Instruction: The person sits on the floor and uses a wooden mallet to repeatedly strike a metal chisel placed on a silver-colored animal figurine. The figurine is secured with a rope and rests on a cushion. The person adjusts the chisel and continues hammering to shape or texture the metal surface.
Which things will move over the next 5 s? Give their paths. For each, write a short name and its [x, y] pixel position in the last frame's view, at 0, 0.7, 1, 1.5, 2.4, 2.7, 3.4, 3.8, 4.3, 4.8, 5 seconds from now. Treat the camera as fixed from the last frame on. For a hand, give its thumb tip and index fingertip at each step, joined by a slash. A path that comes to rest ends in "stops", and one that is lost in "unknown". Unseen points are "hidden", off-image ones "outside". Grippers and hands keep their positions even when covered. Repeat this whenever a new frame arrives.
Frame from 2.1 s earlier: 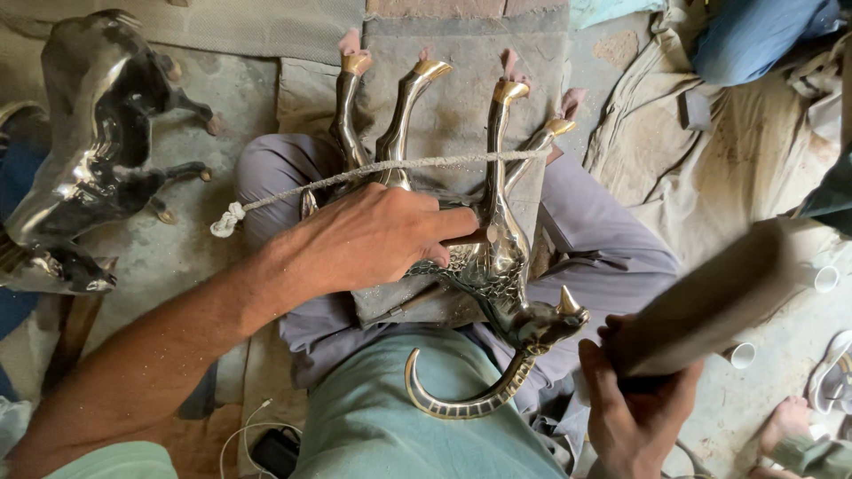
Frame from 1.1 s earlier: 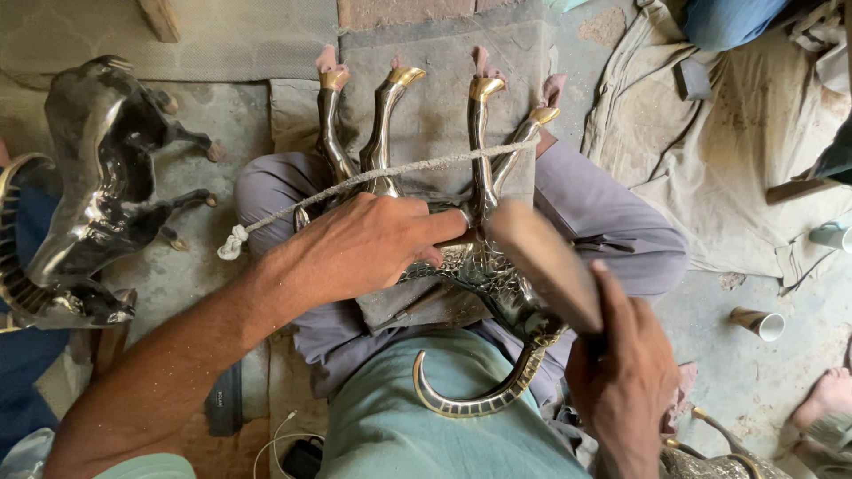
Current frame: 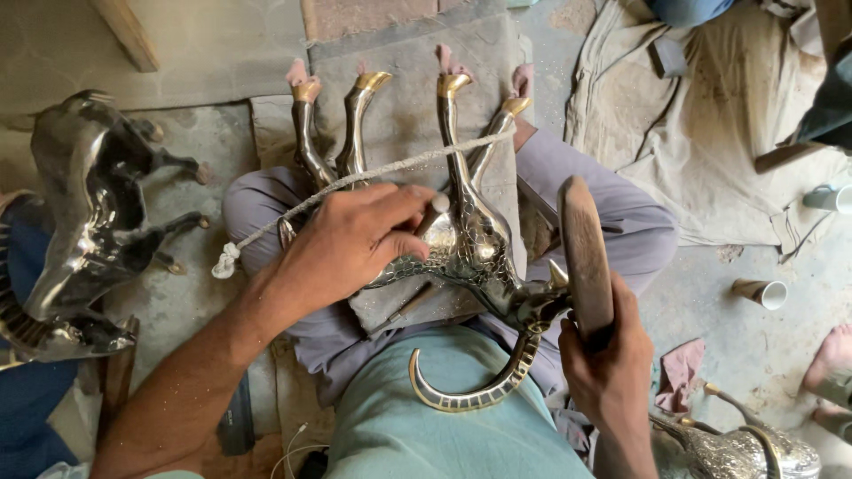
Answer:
wooden mallet: [588, 273] [576, 271] [577, 285] [624, 284] [559, 296] [585, 286] [582, 252] [574, 252] [589, 251] [562, 274] [560, 278]
metal chisel: [430, 218] [452, 233] [452, 234] [453, 234] [448, 237] [452, 236] [426, 221] [422, 222] [427, 220] [425, 226] [426, 230]
left hand: [430, 252]/[433, 202] [429, 257]/[450, 218] [434, 259]/[453, 220] [430, 259]/[454, 220] [431, 260]/[454, 224] [433, 259]/[458, 220] [417, 249]/[425, 207] [420, 244]/[420, 208] [418, 251]/[423, 210] [420, 253]/[425, 217] [419, 256]/[424, 219]
right hand: [572, 331]/[604, 275] [564, 321]/[584, 277] [576, 314]/[601, 277] [566, 316]/[600, 282] [571, 337]/[580, 293] [574, 329]/[601, 291] [597, 287]/[609, 234] [590, 278]/[589, 226] [585, 284]/[605, 233] [585, 301]/[585, 257] [586, 303]/[589, 260]

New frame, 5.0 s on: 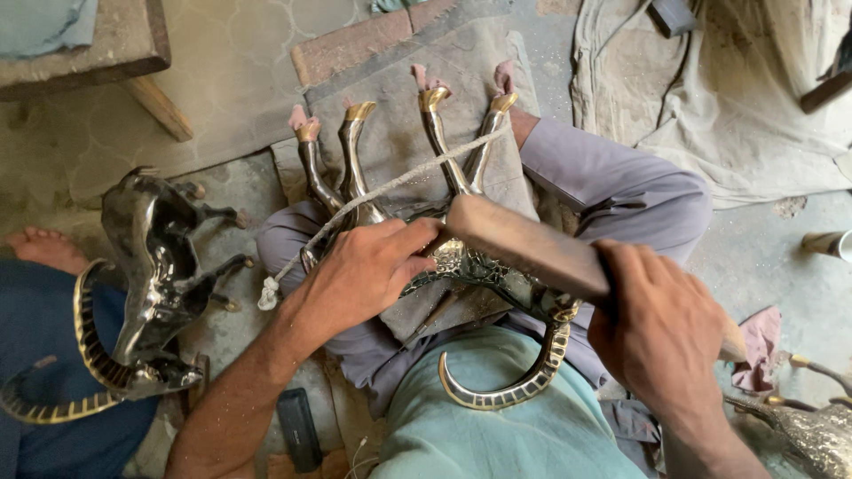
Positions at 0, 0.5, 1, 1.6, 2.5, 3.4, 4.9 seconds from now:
wooden mallet: [579, 269] [594, 258] [588, 245] [586, 227] [537, 180] [568, 201] [594, 195]
metal chisel: [435, 241] [448, 233] [440, 239] [396, 236] [391, 242] [395, 252] [414, 232]
left hand: [433, 266]/[432, 230] [433, 260]/[443, 219] [430, 257]/[444, 221] [412, 261]/[397, 220] [411, 255]/[391, 235] [411, 258]/[393, 239] [418, 261]/[406, 218]
right hand: [611, 291]/[607, 247] [601, 310]/[622, 256] [608, 301]/[622, 255] [614, 271]/[617, 211] [568, 220]/[564, 156] [579, 196]/[557, 167] [607, 200]/[594, 171]

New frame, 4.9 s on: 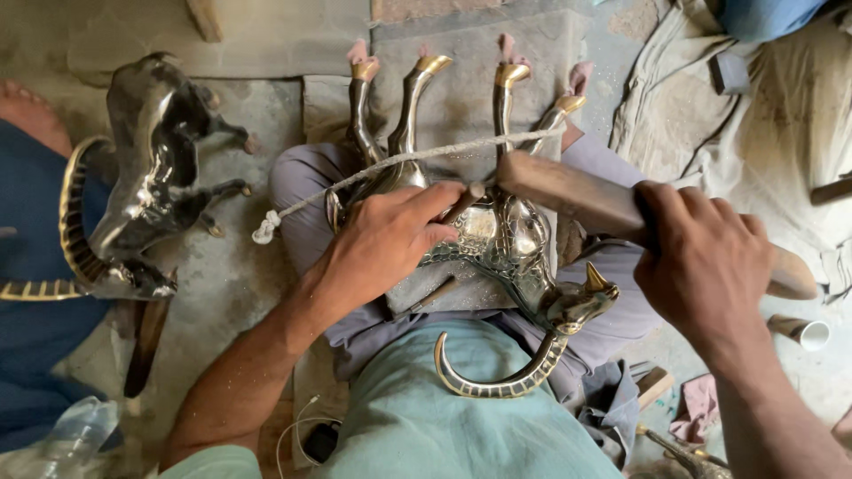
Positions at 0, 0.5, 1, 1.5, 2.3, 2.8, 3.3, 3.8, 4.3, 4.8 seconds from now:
wooden mallet: [639, 217] [626, 210] [745, 212] [678, 251] [556, 163] [450, 197] [428, 215] [412, 207] [417, 228] [421, 277]
metal chisel: [461, 206] [446, 210] [314, 220] [312, 237] [351, 238] hidden hidden hidden hidden [367, 246]
left hand: [455, 236]/[457, 190] [453, 234]/[439, 203] [351, 228]/[327, 215] [335, 239]/[319, 224] [377, 229]/[352, 225] [393, 237]/[370, 243] [401, 238]/[392, 234] [399, 248]/[390, 232] [407, 233]/[394, 229] [392, 230]/[384, 222]
right hand: [650, 224]/[646, 193] [648, 208]/[638, 184] [684, 268]/[720, 267] [641, 271]/[657, 260] [601, 168]/[591, 109] [388, 188]/[327, 160] [418, 221]/[388, 174] [421, 188]/[412, 161] [438, 194]/[413, 167] [418, 213]/[381, 187]

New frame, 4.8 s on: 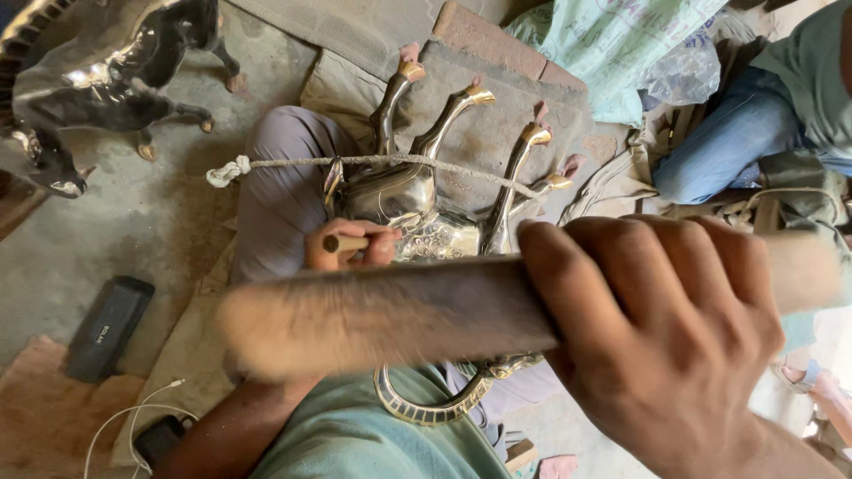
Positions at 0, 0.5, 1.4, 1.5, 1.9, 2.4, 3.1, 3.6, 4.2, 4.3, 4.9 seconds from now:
wooden mallet: [526, 303] [564, 242] [598, 270] [606, 265] [606, 203] [603, 246] [577, 231] [597, 254] [600, 266] [608, 271] [587, 261]
metal chisel: [354, 243] [395, 231] [479, 205] [472, 204] [482, 203] [478, 205] [480, 201] [491, 198] [486, 200] [489, 206] [489, 216]
left hand: [389, 239]/[379, 227] [396, 253]/[386, 241] [475, 234]/[478, 195] [472, 234]/[464, 203] [480, 233]/[478, 197] [476, 232]/[474, 200] [474, 232]/[479, 195] [488, 226]/[491, 190] [487, 225]/[483, 194] [488, 234]/[485, 199] [489, 242]/[488, 212]
right hand: [534, 247]/[539, 214] [579, 235]/[576, 201] [609, 277]/[604, 244] [612, 267]/[605, 238] [609, 256]/[619, 205] [611, 263]/[611, 215] [603, 269]/[600, 235] [606, 267]/[607, 235] [614, 282]/[614, 244] [610, 279]/[611, 246] [589, 277]/[599, 236]

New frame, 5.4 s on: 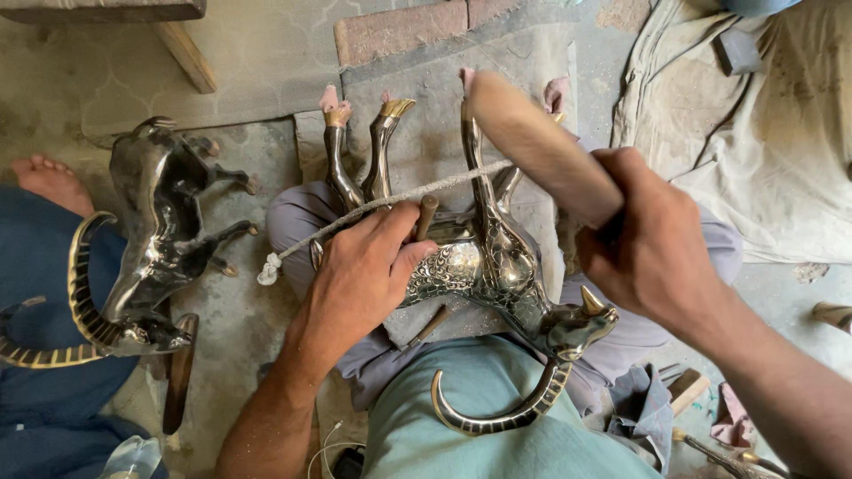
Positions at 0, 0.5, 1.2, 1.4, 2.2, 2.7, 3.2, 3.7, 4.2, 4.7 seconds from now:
wooden mallet: [572, 173] [569, 211] [677, 273] [671, 312] [594, 336] [675, 311] [585, 232] [424, 236] [487, 259] [464, 270]
metal chisel: [425, 220] [424, 219] [299, 304] [300, 315] [304, 264] [314, 314] [354, 275] [367, 269] [382, 278] [382, 278]
engraved silver horned animal figurine: [450, 266] [450, 266] [450, 266] [450, 266] [414, 286] [403, 321] stops
left hand: [432, 247]/[419, 214] [431, 249]/[418, 213] [329, 305]/[305, 285] [329, 313]/[305, 299] [339, 266]/[305, 246] [350, 309]/[312, 299] [387, 271]/[355, 259] [393, 267]/[374, 256] [399, 263]/[377, 248] [402, 263]/[384, 253]
right hand: [594, 227]/[589, 175] [580, 236]/[586, 182] [636, 292]/[666, 283] [632, 320]/[633, 313] [541, 377]/[550, 339] [618, 334]/[639, 315] [578, 317]/[617, 253] [506, 239]/[471, 206] [496, 237]/[497, 242] [487, 245]/[467, 251]

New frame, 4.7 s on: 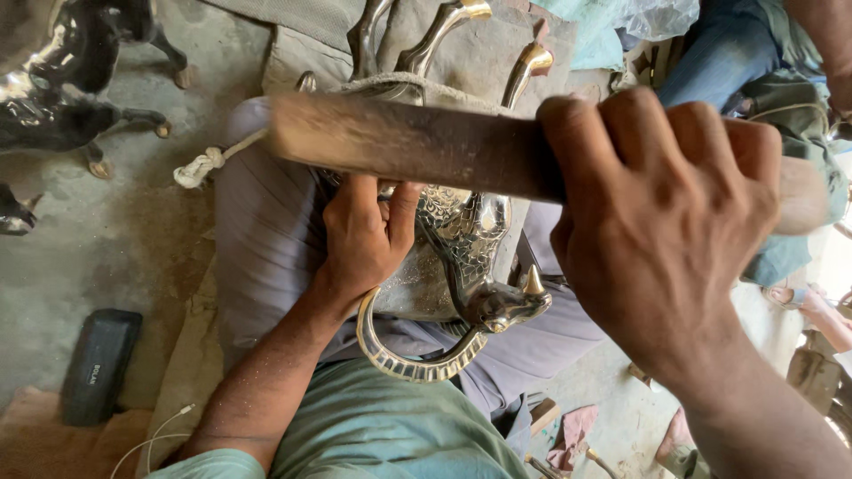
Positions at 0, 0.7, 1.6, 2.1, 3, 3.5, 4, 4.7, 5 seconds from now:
wooden mallet: [546, 160] [553, 179] [547, 173] [475, 151] [505, 183] [505, 184] [495, 195] [588, 240] [621, 269]
metal chisel: [385, 190] [391, 194] [437, 173] hidden hidden hidden hidden [376, 188] [371, 154]
left hand: [417, 179]/[398, 166] [420, 187]/[402, 171] [444, 187]/[439, 163] [423, 187]/[409, 163] [422, 191]/[411, 175] [422, 193]/[414, 174] [419, 199]/[416, 182] [407, 199]/[390, 176] [408, 180]/[385, 138]
right hand: [581, 139]/[574, 130] [599, 174]/[593, 151] [618, 181]/[618, 183] [549, 210]/[593, 164] [573, 180]/[582, 174] [576, 182]/[582, 172] [573, 192]/[576, 190] [553, 288]/[595, 270] [559, 313]/[578, 308]

